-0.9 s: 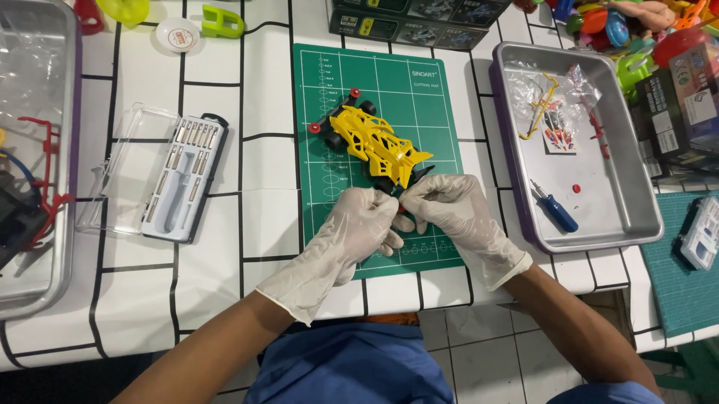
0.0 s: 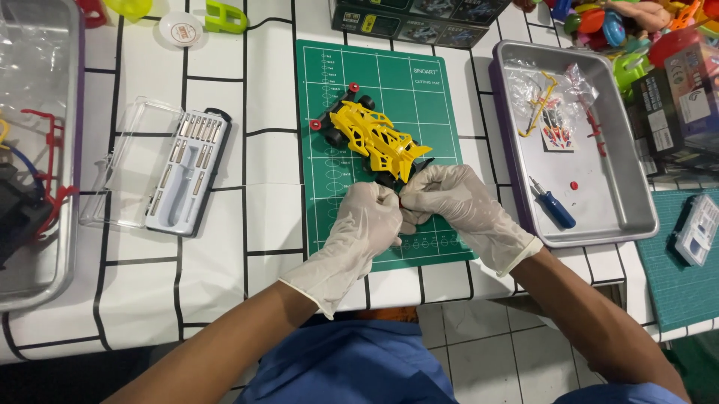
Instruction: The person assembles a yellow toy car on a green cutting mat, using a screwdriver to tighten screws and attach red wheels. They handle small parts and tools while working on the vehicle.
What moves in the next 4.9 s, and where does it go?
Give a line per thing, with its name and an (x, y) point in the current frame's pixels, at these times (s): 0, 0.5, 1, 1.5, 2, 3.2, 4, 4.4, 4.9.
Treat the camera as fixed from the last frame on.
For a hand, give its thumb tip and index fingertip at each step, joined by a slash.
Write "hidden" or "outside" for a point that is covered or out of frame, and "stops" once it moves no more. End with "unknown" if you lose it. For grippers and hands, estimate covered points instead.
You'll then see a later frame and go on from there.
yellow toy car: (373, 139) (374, 136) (375, 139) (377, 138) (378, 140) (378, 140) (377, 151) (375, 207) (375, 204)
blue-handled screwdriver: (554, 205) (554, 205) (554, 205) (553, 199) (570, 203) (503, 165) (553, 200) (545, 180) (473, 245)
left hand: (406, 209)/(402, 218) (410, 204)/(401, 210) (412, 200)/(420, 190) (400, 192)/(407, 214) (372, 187)/(371, 182) (393, 209)/(390, 201) (368, 187)/(388, 126) (414, 181)/(366, 112) (395, 212)/(406, 133)
right hand: (397, 198)/(406, 197) (401, 195)/(409, 195) (431, 184)/(431, 191) (552, 214)/(552, 196) (580, 214)/(563, 193) (479, 178)/(480, 155) (539, 203)/(533, 193) (530, 176)/(525, 172) (470, 247)/(461, 243)

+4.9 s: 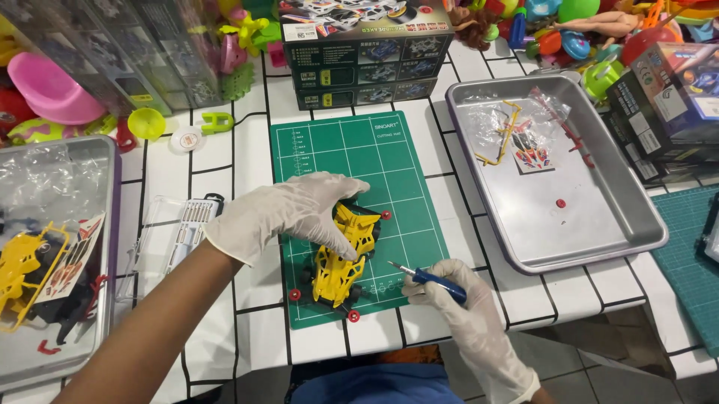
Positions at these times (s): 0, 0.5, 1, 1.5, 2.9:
yellow toy car: (343, 254) (341, 245) (344, 231) (336, 237) (349, 206)
blue-handled screwdriver: (433, 282) (387, 221) (355, 182) (375, 166) (360, 196)
left hand: (352, 260)/(365, 187) (352, 233)/(345, 205) (342, 208)/(329, 199) (323, 212)/(313, 200) (350, 210)/(334, 189)
right hand: (426, 284)/(426, 280) (395, 217)/(392, 229) (358, 176)/(362, 192) (372, 171)/(376, 167) (354, 201)/(362, 182)

